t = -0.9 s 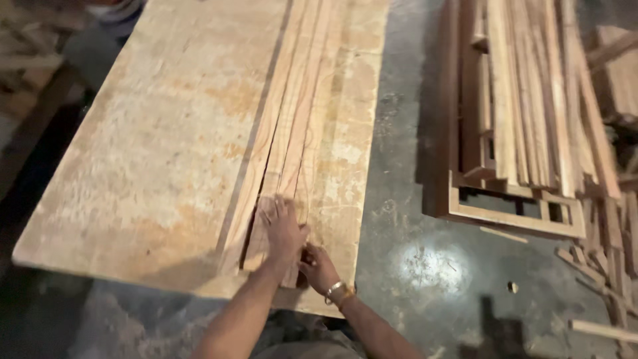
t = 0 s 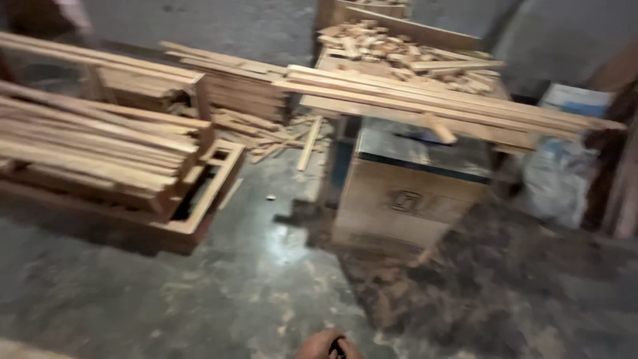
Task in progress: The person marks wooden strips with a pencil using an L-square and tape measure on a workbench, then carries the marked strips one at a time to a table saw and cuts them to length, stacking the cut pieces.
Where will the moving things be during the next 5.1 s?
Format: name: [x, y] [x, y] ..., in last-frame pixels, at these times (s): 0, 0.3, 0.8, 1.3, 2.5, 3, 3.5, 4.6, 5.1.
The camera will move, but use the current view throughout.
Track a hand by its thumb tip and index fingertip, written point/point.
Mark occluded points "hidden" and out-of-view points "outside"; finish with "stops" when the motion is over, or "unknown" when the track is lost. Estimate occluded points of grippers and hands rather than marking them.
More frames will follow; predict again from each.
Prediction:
long marked wooden strip: [424, 110] [424, 110] [424, 110] [424, 110] [424, 110] [424, 110] [424, 110] [445, 122] [440, 120]
dark pencil: [336, 347] [425, 350] [514, 354] [556, 286] [501, 189] [494, 165] [496, 155] hidden hidden
left hand: [339, 342]/[341, 335] [430, 349]/[433, 338] [521, 349]/[527, 347] [561, 279]/[565, 278] [506, 188]/[502, 188] [502, 165]/[496, 166] [500, 152]/[495, 153] [500, 135]/[491, 126] [519, 123]/[503, 120]
right hand: [333, 330]/[332, 318] [424, 346]/[425, 334] [506, 351]/[510, 341] [551, 287]/[552, 279] [493, 152]/[489, 149] [435, 128]/[426, 124] [452, 79]/[452, 72] [516, 137]/[515, 127] [522, 126]/[519, 115]

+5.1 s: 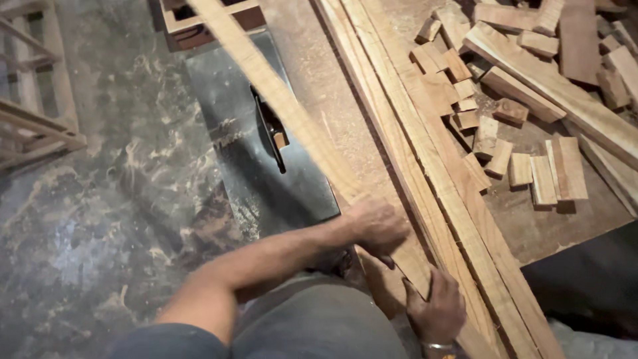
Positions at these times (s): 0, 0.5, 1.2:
long marked wooden strip: [304, 130] [155, 213] [132, 216]
left hand: [388, 265]/[385, 235] [221, 236]/[210, 211] [148, 235]/[141, 221]
right hand: [405, 278]/[432, 265] [281, 235]/[299, 211] [194, 212]/[205, 188]

